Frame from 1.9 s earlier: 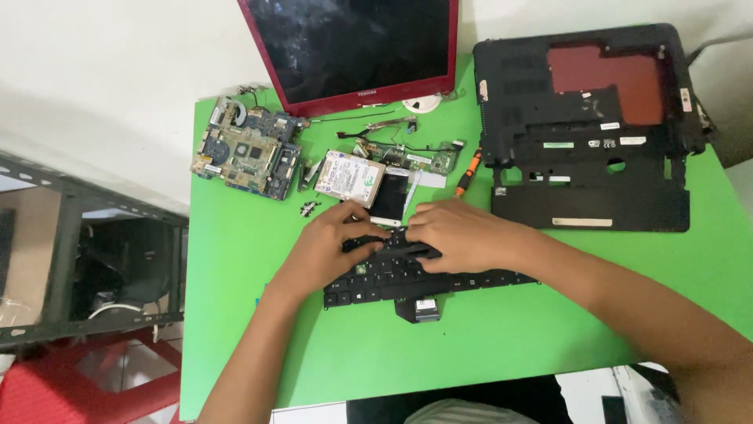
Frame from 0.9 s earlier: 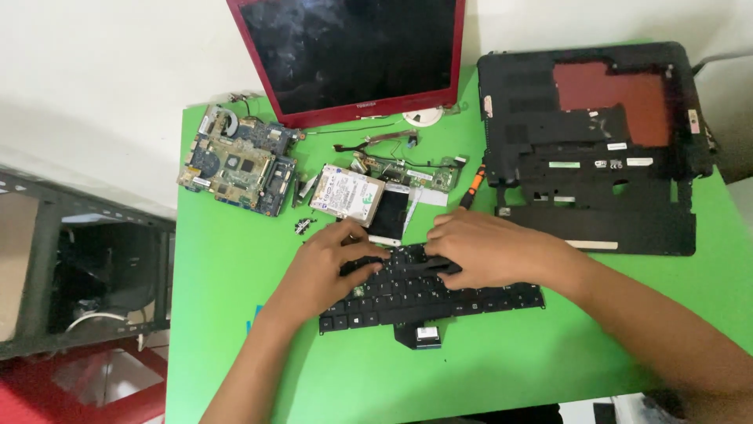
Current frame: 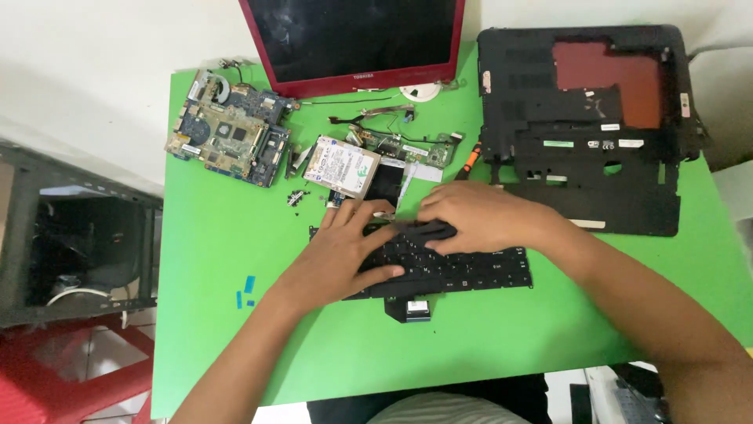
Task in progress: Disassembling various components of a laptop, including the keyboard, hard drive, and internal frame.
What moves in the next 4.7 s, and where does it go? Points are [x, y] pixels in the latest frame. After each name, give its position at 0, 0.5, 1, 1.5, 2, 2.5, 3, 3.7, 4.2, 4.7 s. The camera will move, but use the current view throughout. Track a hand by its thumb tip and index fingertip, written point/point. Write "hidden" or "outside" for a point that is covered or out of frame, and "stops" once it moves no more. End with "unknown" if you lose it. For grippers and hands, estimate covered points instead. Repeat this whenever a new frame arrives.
black cleaning cloth: [428, 231] [420, 245] [416, 246] [413, 262] [412, 267] [417, 266] [427, 278] [412, 280] [422, 259] [441, 259]
right hand: [430, 244]/[421, 231] [425, 257]/[419, 246] [421, 257]/[413, 244] [424, 270]/[415, 257] [424, 272]/[416, 262] [429, 271]/[422, 262] [449, 285]/[449, 272] [428, 288]/[426, 274] [437, 268]/[430, 255] [457, 268]/[451, 253]

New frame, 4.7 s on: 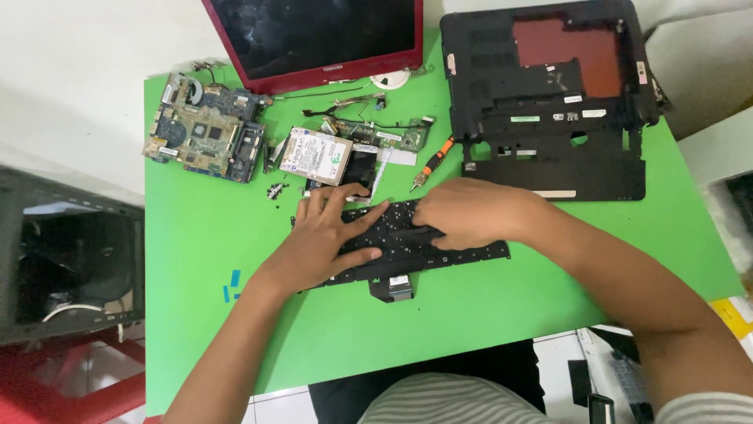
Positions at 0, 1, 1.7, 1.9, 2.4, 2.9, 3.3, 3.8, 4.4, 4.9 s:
laptop keyboard with ribbon cable: [400, 239] [399, 242] [399, 239] [399, 239] [398, 239] [395, 238] [391, 242] [393, 256] [348, 230] [174, 257]
black cleaning cloth: [421, 236] [403, 222] [429, 216] [431, 203] [428, 213] [408, 192] [447, 96] [432, 111] [465, 91] [423, 158]
left hand: [379, 255]/[385, 209] [378, 253]/[383, 210] [378, 254]/[383, 209] [376, 253]/[383, 209] [377, 253]/[382, 209] [371, 254]/[373, 199] [374, 265]/[370, 204] [388, 309]/[399, 220] [333, 290]/[343, 186] [179, 199]/[233, 204]
right hand: [436, 242]/[430, 230] [416, 226]/[410, 216] [451, 222]/[449, 213] [446, 206]/[448, 197] [441, 221]/[441, 210] [411, 203]/[403, 182] [428, 106]/[432, 121] [421, 116]/[420, 114] [451, 93]/[448, 107] [405, 163]/[412, 154]

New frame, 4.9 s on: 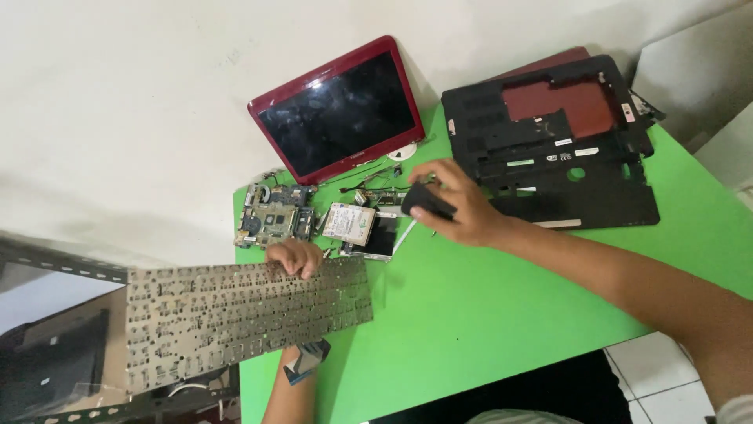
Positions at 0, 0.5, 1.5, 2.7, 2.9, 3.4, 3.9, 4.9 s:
laptop keyboard with ribbon cable: [256, 312] [297, 294] [376, 308] stops
black cleaning cloth: [426, 203] [405, 247] [439, 259] [434, 279] [434, 278] [434, 277] [435, 277] [447, 251]
black laptop bottom case: [546, 125] [546, 125] [546, 125] [551, 173] [551, 176] [541, 123] [530, 111] [544, 145]
left hand: [258, 269]/[295, 266] [305, 243]/[314, 256] [270, 232]/[286, 222] [484, 178]/[468, 183] [487, 176]/[477, 178] [465, 128]/[461, 124] [465, 116]/[463, 120] [400, 257]/[401, 245]
right hand: [411, 209]/[418, 201] [393, 258]/[395, 263] [431, 269]/[428, 271] [433, 283]/[429, 272] [435, 283]/[433, 273] [431, 277]/[434, 274] [431, 282]/[434, 272] [445, 259]/[435, 243]

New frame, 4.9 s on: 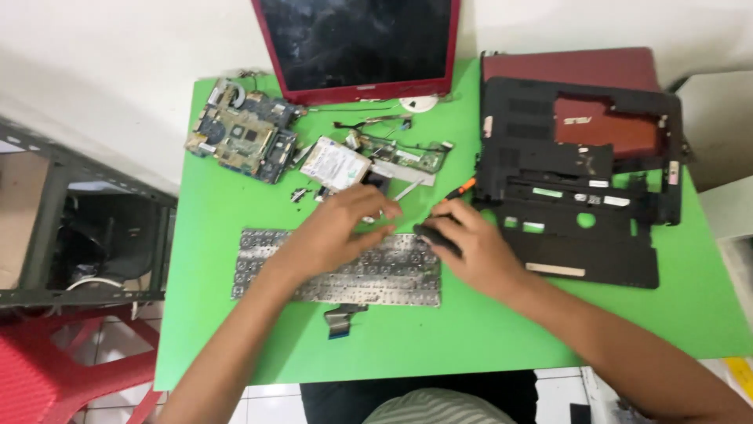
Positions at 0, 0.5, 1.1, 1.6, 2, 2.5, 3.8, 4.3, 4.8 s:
black cleaning cloth: [437, 238] [437, 260] [444, 257] [437, 243] [433, 286] [422, 306] [406, 280] [393, 284] [397, 241]
left hand: [390, 236]/[395, 222] [389, 267]/[389, 251] [388, 266]/[388, 251] [388, 264]/[389, 249] [389, 265]/[393, 246] [394, 263]/[395, 241] [376, 299]/[383, 230] [373, 298]/[378, 212] [365, 308]/[371, 225]
right hand: [432, 245]/[426, 226] [434, 267]/[426, 255] [443, 266]/[439, 251] [438, 253]/[439, 240] [428, 293]/[422, 279] [424, 315]/[411, 294] [411, 290]/[404, 270] [398, 299]/[393, 285] [399, 253]/[400, 242]

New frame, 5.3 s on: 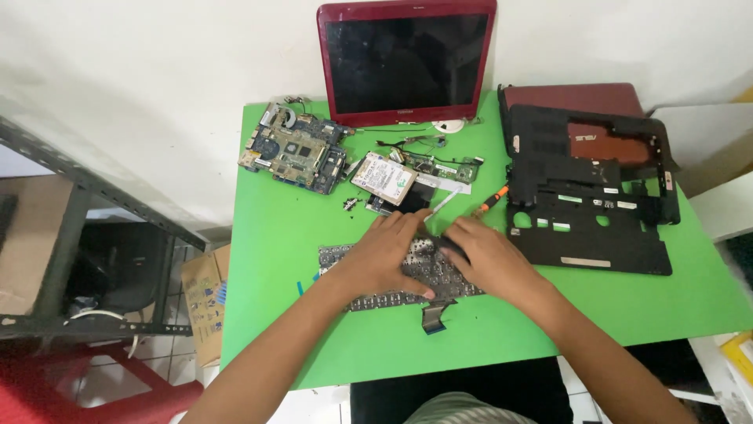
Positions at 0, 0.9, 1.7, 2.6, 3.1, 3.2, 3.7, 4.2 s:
laptop keyboard with ribbon cable: [409, 272] [419, 260] [408, 258] [418, 260] stops
black cleaning cloth: [448, 246] [448, 249] [348, 252] [383, 260] [365, 290] [393, 285] [389, 255] [445, 238]
left hand: [434, 301]/[431, 214] [414, 292]/[415, 218] [329, 273]/[335, 223] [331, 255]/[330, 214] [329, 254]/[332, 230] [329, 255]/[333, 230] [336, 255]/[338, 235] [335, 255]/[336, 235]
right hand: [449, 254]/[448, 242] [450, 258]/[445, 242] [360, 254]/[351, 248] [401, 261]/[388, 255] [386, 284]/[364, 287] [417, 283]/[394, 285] [408, 268]/[388, 254] [468, 252]/[448, 238]

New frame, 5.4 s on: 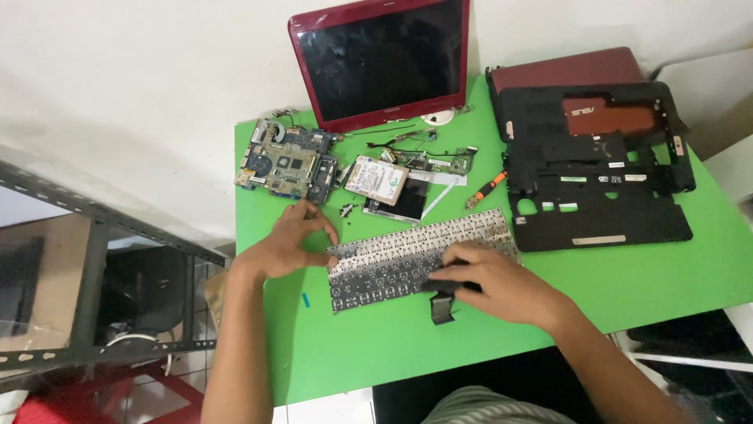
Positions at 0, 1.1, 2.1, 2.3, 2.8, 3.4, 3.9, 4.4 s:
black cleaning cloth: [448, 284] [461, 269] [460, 274] [437, 280] [451, 268] [454, 269] [468, 290] [460, 286]
left hand: [336, 263]/[336, 244] [435, 287]/[426, 278] [433, 294]/[422, 279] [432, 297]/[421, 278] [432, 301]/[422, 278] [444, 299]/[422, 280] [440, 310]/[425, 278] [441, 305]/[431, 285]
right hand: [460, 290]/[439, 282] [457, 275]/[450, 257] [451, 277]/[447, 259] [446, 282]/[435, 267] [450, 271]/[442, 256] [450, 271]/[444, 257] [455, 290]/[451, 280] [453, 285]/[449, 275]

